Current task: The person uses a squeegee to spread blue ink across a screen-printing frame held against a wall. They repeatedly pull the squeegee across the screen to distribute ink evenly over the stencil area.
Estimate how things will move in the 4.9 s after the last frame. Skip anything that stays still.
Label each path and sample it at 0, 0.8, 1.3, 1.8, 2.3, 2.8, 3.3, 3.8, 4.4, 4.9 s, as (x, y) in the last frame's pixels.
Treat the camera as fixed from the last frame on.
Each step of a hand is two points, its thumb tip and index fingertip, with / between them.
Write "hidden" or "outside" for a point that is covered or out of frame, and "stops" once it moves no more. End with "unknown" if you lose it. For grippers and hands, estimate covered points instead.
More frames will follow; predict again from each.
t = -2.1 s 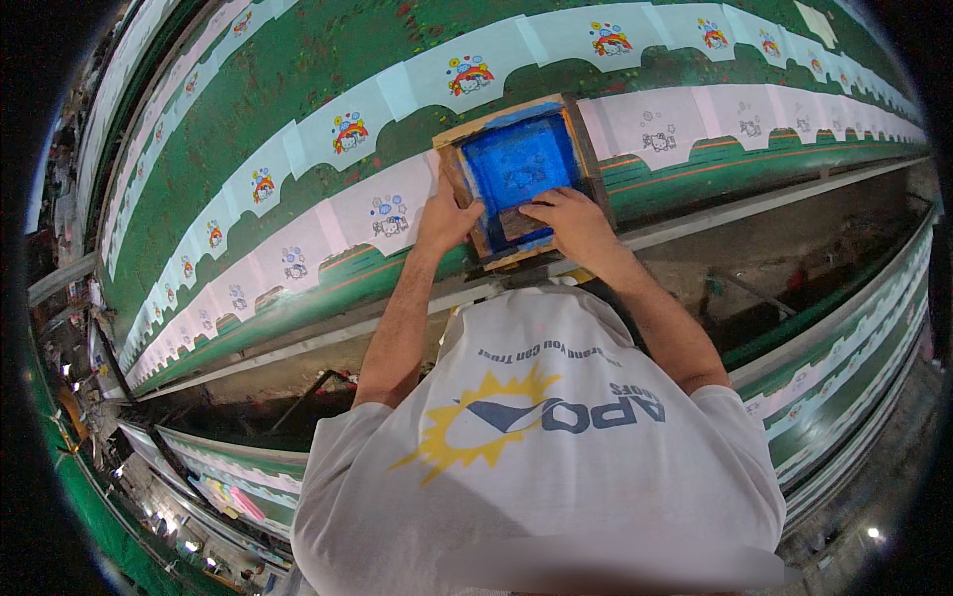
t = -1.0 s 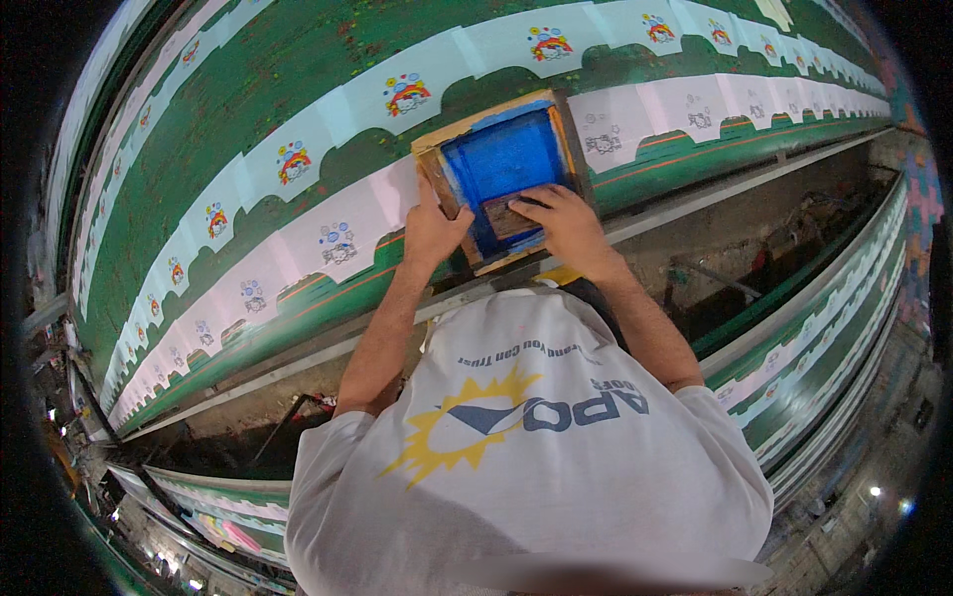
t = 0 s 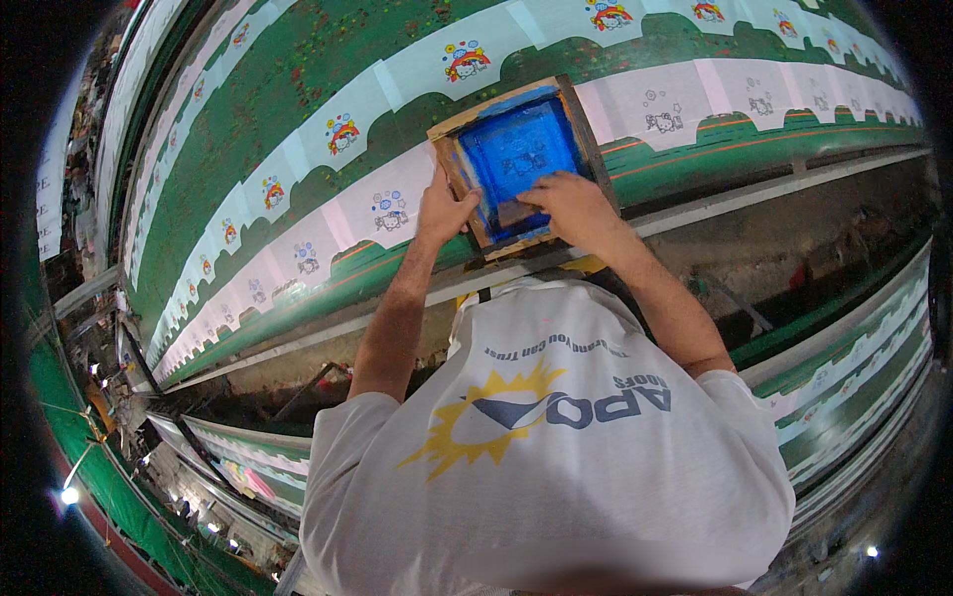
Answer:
wooden screen-printing frame with blue mesh: (521, 165) (526, 169) (530, 162) (565, 149) (642, 126) (637, 127) (637, 126) (649, 128) (651, 128) (715, 113)
small wooden squeegee: (523, 210) (524, 168) (534, 198) (574, 194) (660, 168) (660, 176) (641, 123) (641, 101) (663, 162) (725, 150)
left hand: (479, 192)/(448, 151) (489, 192)/(449, 154) (491, 187)/(450, 149) (522, 178)/(475, 132) (607, 149)/(564, 105) (599, 148)/(563, 99) (603, 148)/(566, 100) (612, 147)/(568, 101) (618, 147)/(564, 108) (682, 135)/(634, 79)
right hand: (552, 216)/(524, 196) (547, 174)/(527, 160) (563, 206)/(533, 187) (608, 205)/(577, 181) (679, 188)/(663, 159) (677, 184)/(662, 167) (658, 130)/(642, 115) (661, 112)/(641, 97) (690, 174)/(665, 149) (748, 165)/(730, 138)

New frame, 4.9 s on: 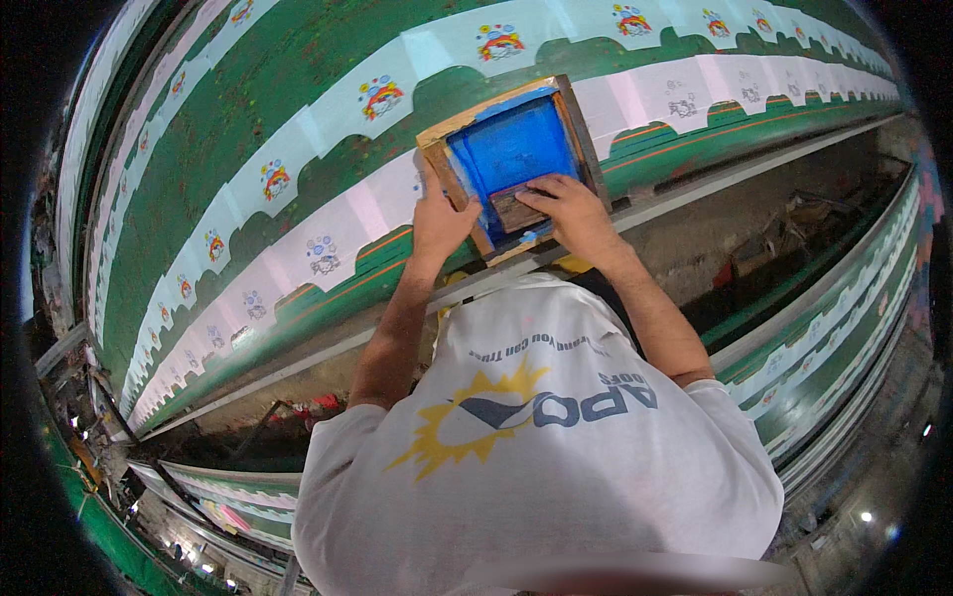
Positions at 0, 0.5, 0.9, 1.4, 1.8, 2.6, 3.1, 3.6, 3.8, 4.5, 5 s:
wooden screen-printing frame with blue mesh: (511, 167) (554, 148) (555, 149) (561, 150) (567, 147) (564, 147) (649, 118) (656, 113) (656, 114) (658, 115) (664, 116)
small wooden squeegee: (520, 207) (566, 188) (567, 187) (547, 116) (582, 183) (578, 179) (662, 152) (680, 145) (684, 145) (669, 115) (657, 89)
left hand: (476, 200)/(420, 154) (513, 176)/(467, 132) (517, 175)/(470, 132) (528, 172)/(473, 132) (532, 170)/(478, 135) (530, 174)/(473, 135) (613, 146)/(559, 98) (628, 132)/(587, 83) (629, 132)/(589, 82) (633, 132)/(587, 88) (635, 133)/(590, 90)
right hand: (556, 215)/(523, 194) (588, 203)/(567, 177) (593, 197)/(567, 175) (572, 121)/(547, 106) (609, 186)/(580, 171) (609, 187)/(578, 168) (686, 163)/(666, 143) (699, 153)/(681, 136) (703, 153)/(685, 136) (690, 125)/(669, 105) (673, 95)/(656, 81)

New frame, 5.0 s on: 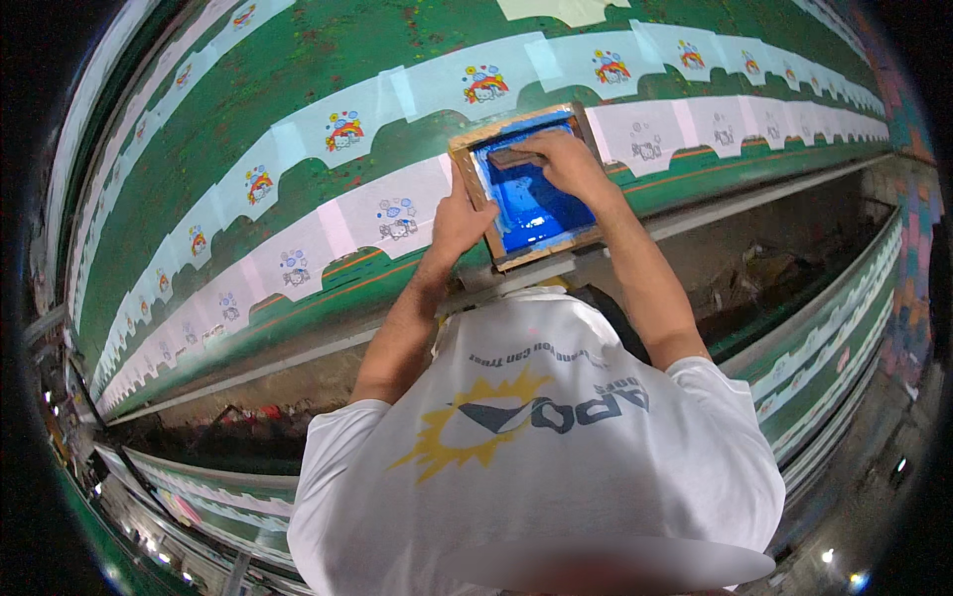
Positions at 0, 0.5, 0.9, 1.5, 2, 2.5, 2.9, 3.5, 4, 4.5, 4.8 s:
wooden screen-printing frame with blue mesh: (532, 183) (531, 182) (588, 163) (623, 155) (622, 156) (630, 158) (632, 158) (633, 156) (700, 143) stops
small wooden squeegee: (515, 156) (531, 219) (593, 205) (639, 187) (641, 188) (627, 133) (642, 167) (645, 184) (709, 169) (723, 163) (723, 161)
left hand: (492, 205)/(451, 160) (492, 206)/(446, 161) (548, 199)/(504, 147) (595, 175)/(559, 126) (590, 175)/(559, 130) (601, 173)/(558, 130) (604, 172)/(559, 129) (605, 172)/(556, 129) (670, 158)/(632, 110) (682, 151)/(644, 110) (685, 152)/(647, 111)
right hand: (535, 161)/(515, 148) (562, 229)/(534, 209) (623, 218)/(600, 195) (658, 204)/(642, 178) (659, 202)/(644, 180) (650, 141)/(628, 124) (663, 172)/(644, 159) (667, 192)/(646, 175) (724, 179)/(715, 161) (737, 170)/(727, 156) (737, 166)/(726, 153)

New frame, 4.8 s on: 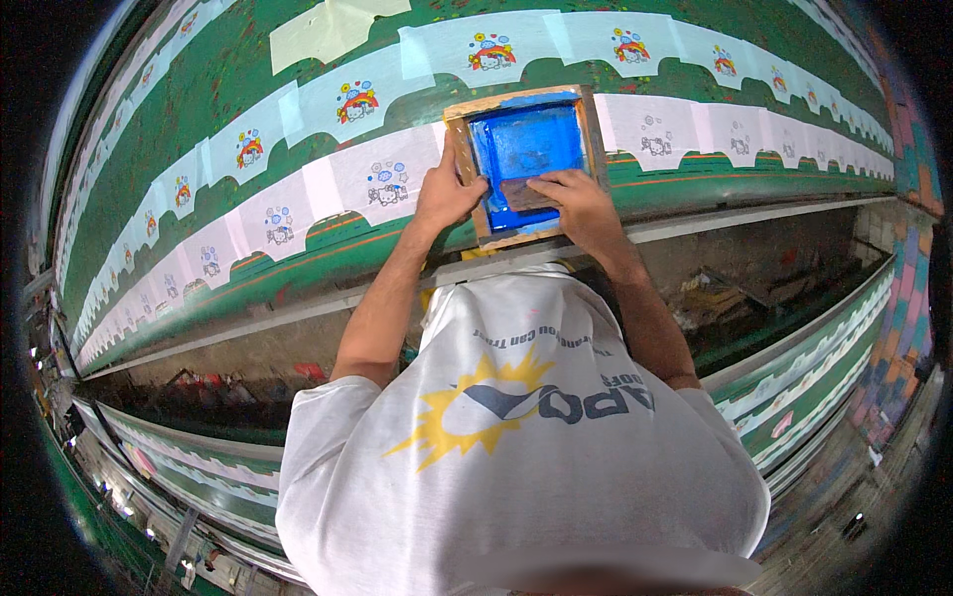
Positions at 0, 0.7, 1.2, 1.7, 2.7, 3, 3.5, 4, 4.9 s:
wooden screen-printing frame with blue mesh: (526, 164) (528, 163) (524, 164) (523, 165) (524, 163) (525, 163) (529, 166) (528, 163) (632, 149)
small wooden squeegee: (529, 192) (522, 146) (498, 155) (511, 195) (533, 181) (525, 208) (526, 141) (538, 201) (637, 174)
left hand: (484, 181)/(444, 132) (485, 179)/(443, 131) (472, 166)/(443, 134) (474, 166)/(446, 133) (478, 166)/(452, 134) (479, 167)/(450, 136) (483, 169)/(449, 142) (487, 187)/(441, 134) (597, 164)/(564, 112)
right hand: (557, 198)/(536, 181) (558, 158)/(525, 135) (529, 155)/(499, 145) (543, 200)/(515, 185) (557, 201)/(540, 175) (548, 207)/(525, 192) (555, 147)/(527, 131) (567, 209)/(544, 190) (657, 198)/(642, 168)

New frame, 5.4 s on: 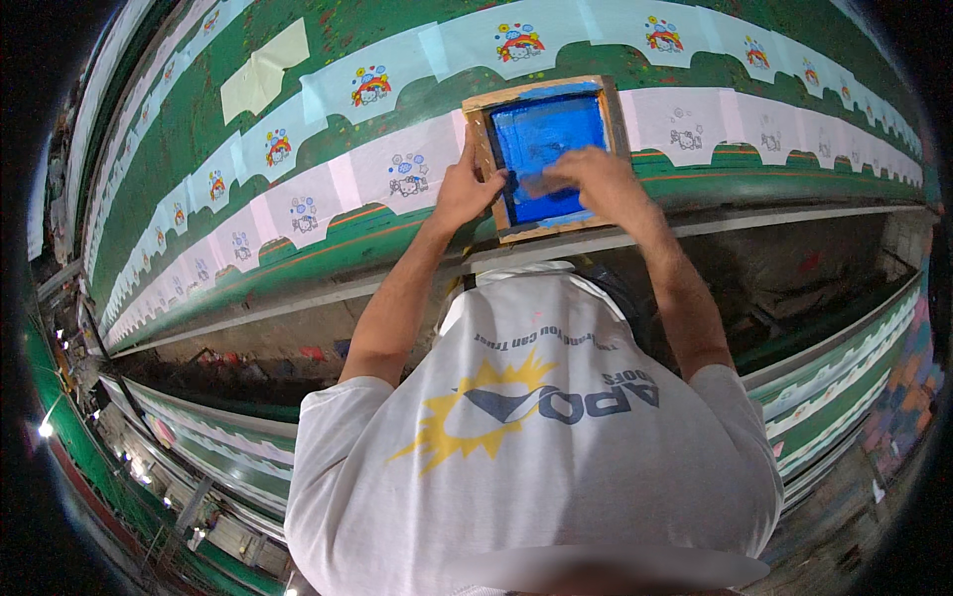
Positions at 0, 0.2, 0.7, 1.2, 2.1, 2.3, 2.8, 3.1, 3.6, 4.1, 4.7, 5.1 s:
wooden screen-printing frame with blue mesh: (546, 156) (549, 158) (554, 158) (553, 158) (664, 147) (659, 144) (655, 143) (664, 144) (670, 145) (672, 144) (755, 143) (742, 142)
small wooden squeegee: (546, 182) (541, 121) (559, 189) (556, 166) (676, 185) (676, 182) (665, 118) (671, 151) (665, 109) (677, 178) (760, 177) (760, 177)
left hand: (504, 174)/(466, 124) (508, 175)/(468, 125) (513, 174)/(473, 123) (513, 175)/(472, 125) (627, 161)/(592, 105) (623, 160)/(589, 108) (621, 157)/(589, 106) (628, 157)/(594, 104) (634, 159)/(597, 103) (631, 161)/(593, 105) (724, 156)/(697, 101) (722, 153)/(694, 102)
right hand: (582, 184)/(553, 171) (572, 128)/(541, 107) (589, 188)/(560, 174) (589, 170)/(557, 153) (698, 198)/(682, 171) (694, 197)/(680, 171) (688, 138)/(668, 113) (692, 163)/(673, 140) (687, 121)/(666, 103) (703, 192)/(681, 168) (774, 194)/(765, 170) (772, 192)/(763, 168)

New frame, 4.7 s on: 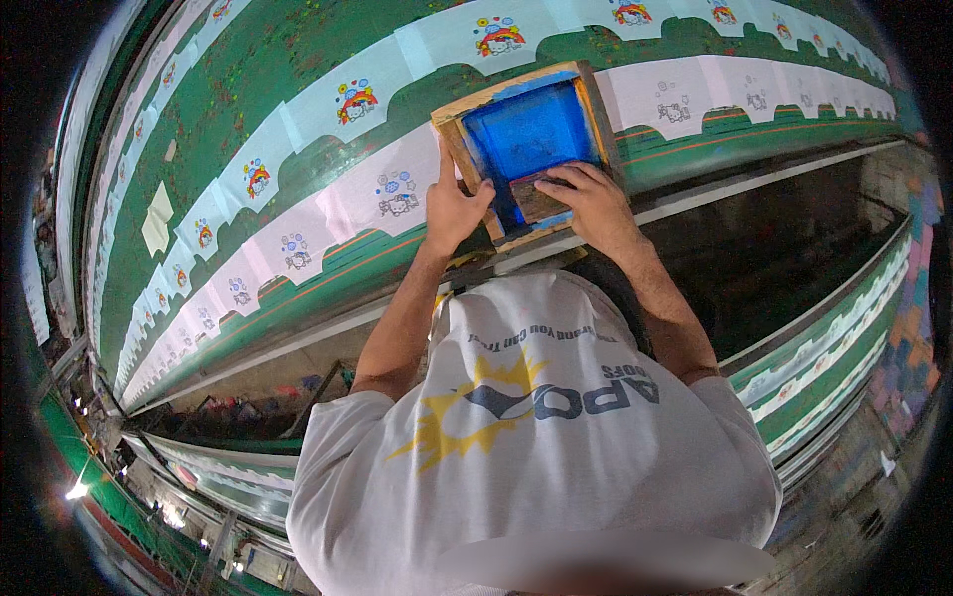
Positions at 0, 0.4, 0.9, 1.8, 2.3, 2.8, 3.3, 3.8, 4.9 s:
wooden screen-printing frame with blue mesh: (527, 152) (527, 151) (527, 153) (537, 154) (531, 151) (647, 119) (644, 118) (646, 117) (654, 116)
small wooden squeegee: (538, 195) (539, 195) (533, 172) (518, 118) (542, 186) (657, 157) (666, 159) (647, 101) (667, 150)
left hand: (487, 186)/(435, 138) (484, 182)/(440, 137) (486, 180)/(449, 137) (498, 180)/(447, 139) (494, 176)/(440, 131) (609, 142)/(556, 91) (611, 134)/(571, 85) (616, 132)/(571, 90) (626, 132)/(573, 89)
right hand: (571, 208)/(542, 184) (570, 205)/(540, 182) (560, 176)/(534, 157) (543, 123)/(517, 108) (578, 194)/(545, 173) (681, 170)/(661, 145) (685, 168)/(666, 147) (670, 108)/(648, 92) (692, 160)/(670, 138)

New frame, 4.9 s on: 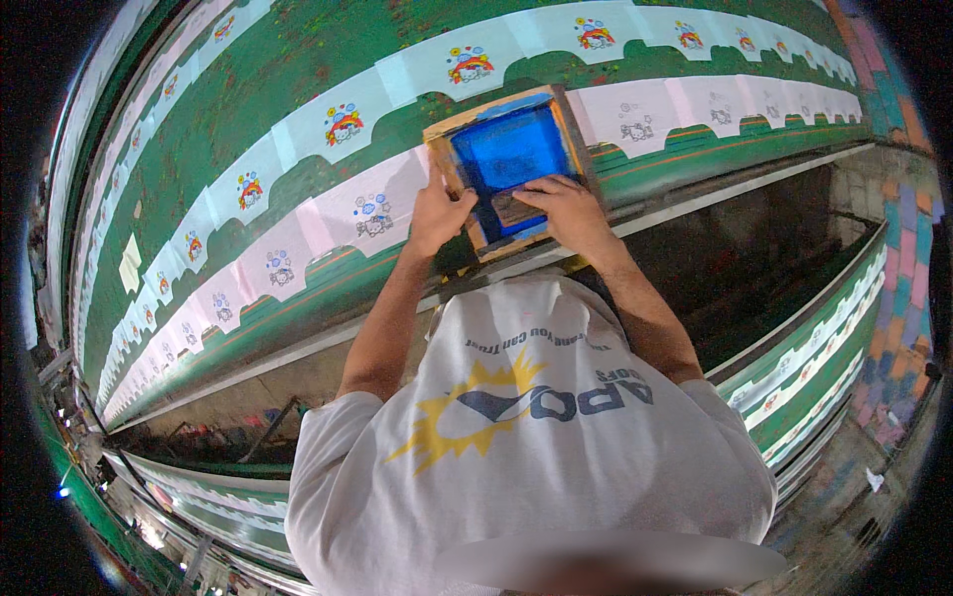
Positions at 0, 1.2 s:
wooden screen-printing frame with blue mesh: (511, 170) (607, 137)
small wooden squeegee: (518, 206) (627, 176)
left hand: (475, 193)/(428, 156) (574, 154)/(543, 108)
right hand: (550, 212)/(520, 193) (643, 187)/(628, 166)

